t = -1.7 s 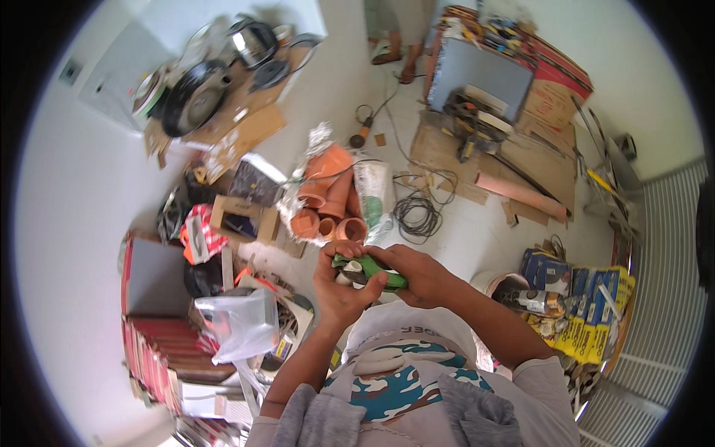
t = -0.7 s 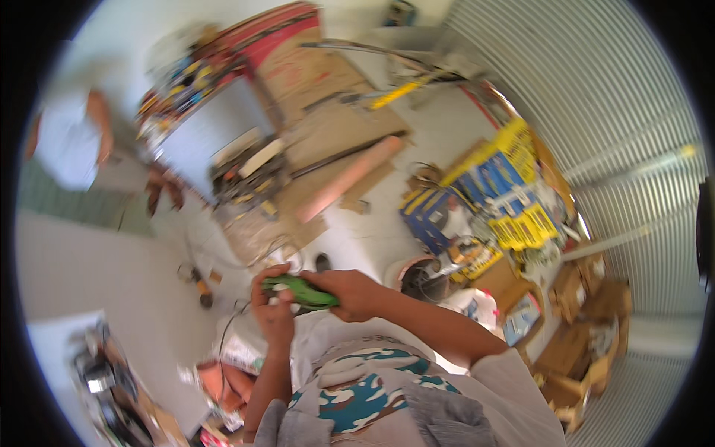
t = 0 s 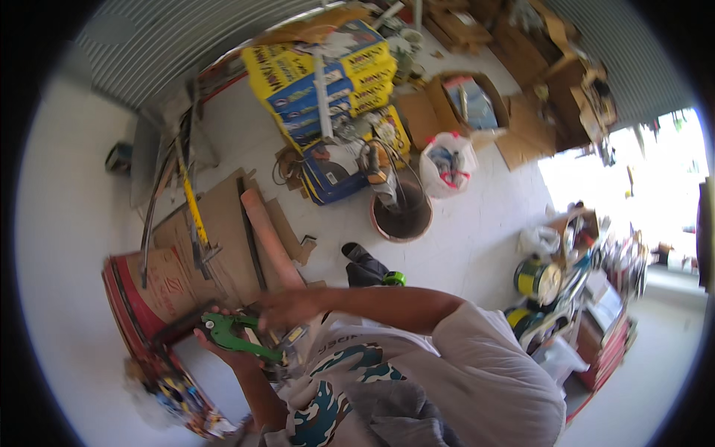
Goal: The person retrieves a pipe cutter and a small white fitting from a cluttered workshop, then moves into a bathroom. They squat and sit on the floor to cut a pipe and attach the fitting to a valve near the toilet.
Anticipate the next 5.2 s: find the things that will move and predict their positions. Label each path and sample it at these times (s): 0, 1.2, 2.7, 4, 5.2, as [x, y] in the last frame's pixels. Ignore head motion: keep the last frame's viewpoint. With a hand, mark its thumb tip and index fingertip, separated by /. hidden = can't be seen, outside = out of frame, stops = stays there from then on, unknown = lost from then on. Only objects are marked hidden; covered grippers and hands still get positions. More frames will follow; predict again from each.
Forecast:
green pipe cutter: [237, 336] [313, 343] [378, 363] [390, 355] [412, 405]
small white pipe fitting: hidden [311, 324] [362, 357] [377, 350] [399, 417]
green tape measure: [393, 279] [336, 286] [385, 192] [389, 178] [222, 361]
left hand: [197, 331]/[210, 312] [300, 308]/[312, 302] [358, 349]/[366, 349] [372, 342]/[381, 342] [384, 417]/[394, 408]
right hand: [278, 328]/[265, 298] [321, 303]/[299, 281] [379, 211]/[388, 198] [383, 196]/[390, 180] [227, 361]/[230, 353]

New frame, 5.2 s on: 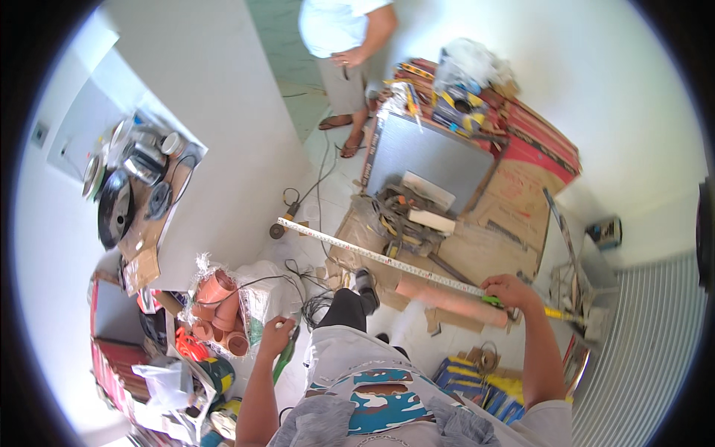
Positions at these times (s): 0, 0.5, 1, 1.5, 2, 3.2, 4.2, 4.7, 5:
green pipe cutter: [285, 352] [265, 285] [267, 278] [264, 280] [262, 282] [289, 298] hidden hidden hidden
small white pipe fitting: [279, 324] [254, 263] hidden hidden hidden hidden hidden hidden hidden
green tape measure: [495, 299] [451, 233] [361, 156] [358, 154] [364, 161] hidden [292, 168] [304, 160] [333, 151]
left hand: [294, 318]/[290, 325] [261, 253]/[263, 265] [256, 251]/[257, 267] [285, 266]/[296, 287] [242, 256]/[257, 269] [268, 277]/[282, 290] [215, 276]/[217, 287] [209, 261]/[210, 270] [207, 246]/[207, 255]
right hand: [486, 291]/[483, 291] [435, 227]/[437, 228] [352, 152]/[353, 157] [348, 147]/[352, 151] [350, 158]/[356, 160] [313, 152]/[315, 152] [279, 174]/[285, 171] [293, 166]/[300, 162] [313, 152]/[322, 150]

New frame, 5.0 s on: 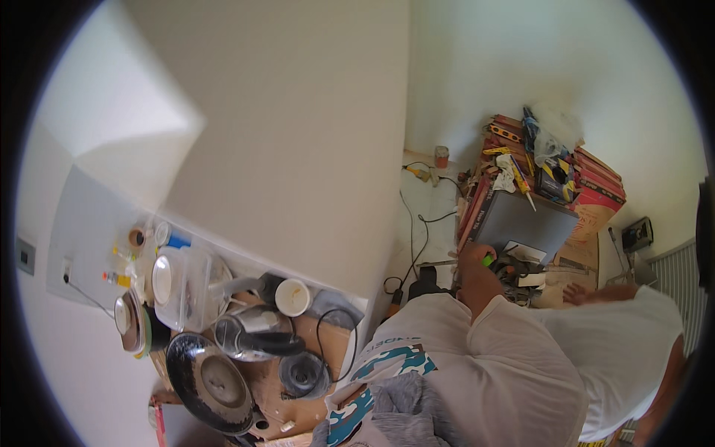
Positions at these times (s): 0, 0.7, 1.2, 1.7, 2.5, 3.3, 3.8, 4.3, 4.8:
green pipe cutter: hidden hidden hidden hidden [426, 174] hidden hidden hidden [381, 124]
green tape measure: [488, 259] [476, 238] [489, 199] [422, 138] [307, 77] [245, 113] [243, 116] [242, 117] [261, 95]
left hand: [345, 379]/[344, 386] [387, 305]/[385, 316] [425, 304]/[427, 314] [432, 248]/[436, 256] [414, 172]/[419, 179] [386, 145]/[393, 143] [381, 132]/[387, 128] [377, 130]/[384, 127] [367, 143]/[373, 140]
right hand: [466, 262]/[471, 256] [469, 229]/[470, 230] [477, 192]/[478, 193] [406, 135]/[408, 138] [305, 77]/[307, 77] [243, 114]/[245, 113] [242, 118]/[242, 117] [242, 119]/[242, 118] [255, 100]/[256, 99]

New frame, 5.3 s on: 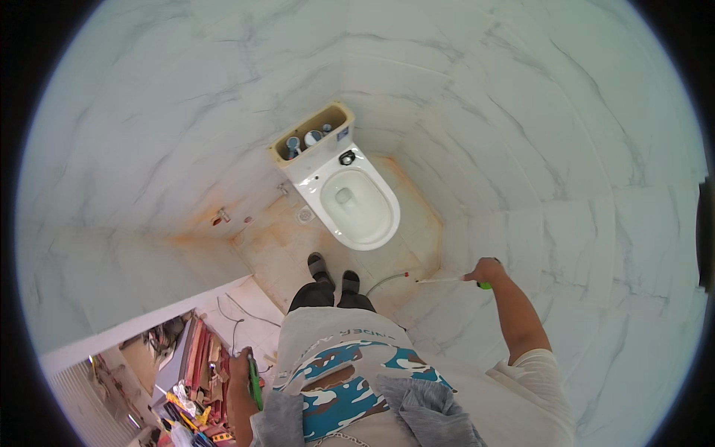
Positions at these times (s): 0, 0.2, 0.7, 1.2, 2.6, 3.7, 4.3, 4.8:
green pipe cutter: [255, 382] [273, 396] [264, 403] [244, 423] outside [135, 398] [134, 398] [126, 400]
small white pipe fitting: hidden hidden [235, 395] [223, 419] outside [131, 398] [130, 398] [120, 404]
green tape measure: [484, 282] [436, 278] [368, 284] [271, 299] [203, 416] [179, 429] stops
left hand: [248, 349]/[247, 355] [256, 370]/[252, 375] [234, 388]/[243, 390] [217, 410]/[226, 411] outside [127, 409]/[123, 389] [127, 410]/[123, 389] [116, 413]/[115, 393]
right hand: [468, 281]/[480, 276] [416, 280]/[427, 261] [355, 290]/[357, 284] [264, 302]/[272, 296] [206, 421]/[197, 413] [148, 400]/[128, 387] [148, 399]/[128, 387] [145, 398]/[122, 385]

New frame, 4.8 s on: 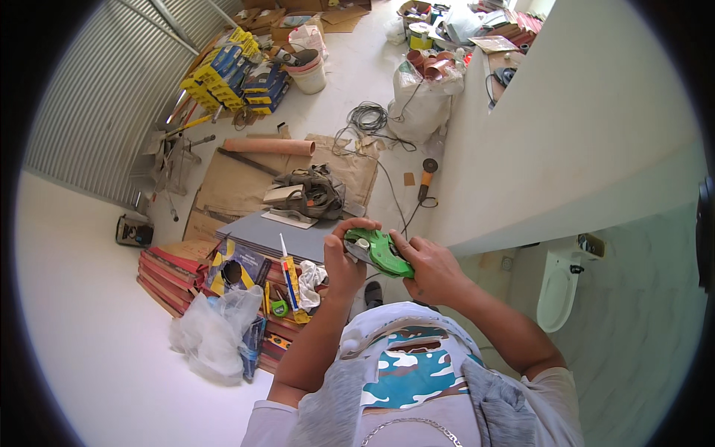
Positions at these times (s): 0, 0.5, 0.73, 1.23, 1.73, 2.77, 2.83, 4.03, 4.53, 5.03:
green pipe cutter: [378, 250] [396, 254] [401, 253] [417, 253] [443, 261] [444, 260] [445, 260] [427, 258] [432, 254] [421, 243]
small white pipe fitting: [362, 242] [380, 238] [386, 236] hidden hidden hidden hidden [412, 252] [417, 254] [412, 233]
left hand: [325, 239]/[363, 222] [373, 218]/[383, 223] [379, 216]/[387, 221] [403, 225]/[408, 219] [439, 233]/[443, 226] [436, 231]/[440, 224] [437, 230]/[441, 225] [424, 262]/[427, 250] [434, 272]/[437, 253] [390, 227]/[412, 210]
right hand: [411, 278]/[395, 231] [417, 279]/[409, 234] [421, 281]/[416, 237] [426, 282]/[429, 239] [442, 288]/[455, 249] [444, 283]/[455, 255] [444, 283]/[453, 256] [453, 279]/[452, 238] [455, 270]/[448, 227] [443, 277]/[447, 234]

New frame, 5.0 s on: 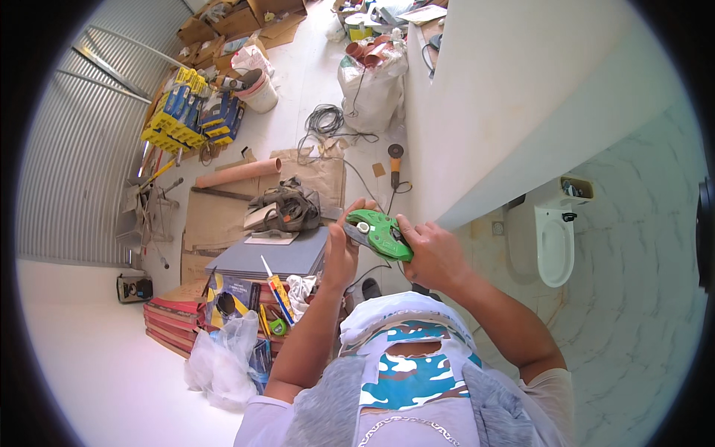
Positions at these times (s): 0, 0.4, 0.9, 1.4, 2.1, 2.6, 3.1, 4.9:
green pipe cutter: [378, 234] [374, 244] [375, 237] [374, 232] [373, 227] [371, 227] [375, 233] [553, 277]
small white pipe fitting: [363, 227] [358, 238] [359, 230] [356, 228] [353, 224] [352, 224] [356, 227] [551, 264]
left hand: [335, 227]/[361, 203] [318, 214]/[364, 217] [319, 205]/[362, 208] [320, 195]/[359, 202] [321, 189]/[361, 200] [327, 185]/[362, 201] [334, 189]/[366, 206] [555, 265]/[542, 270]
right hand: [412, 262]/[404, 218] [405, 272]/[400, 227] [404, 260]/[400, 216] [403, 256]/[399, 205] [403, 248]/[397, 200] [402, 239]/[403, 194] [404, 254]/[404, 214] [547, 304]/[563, 284]

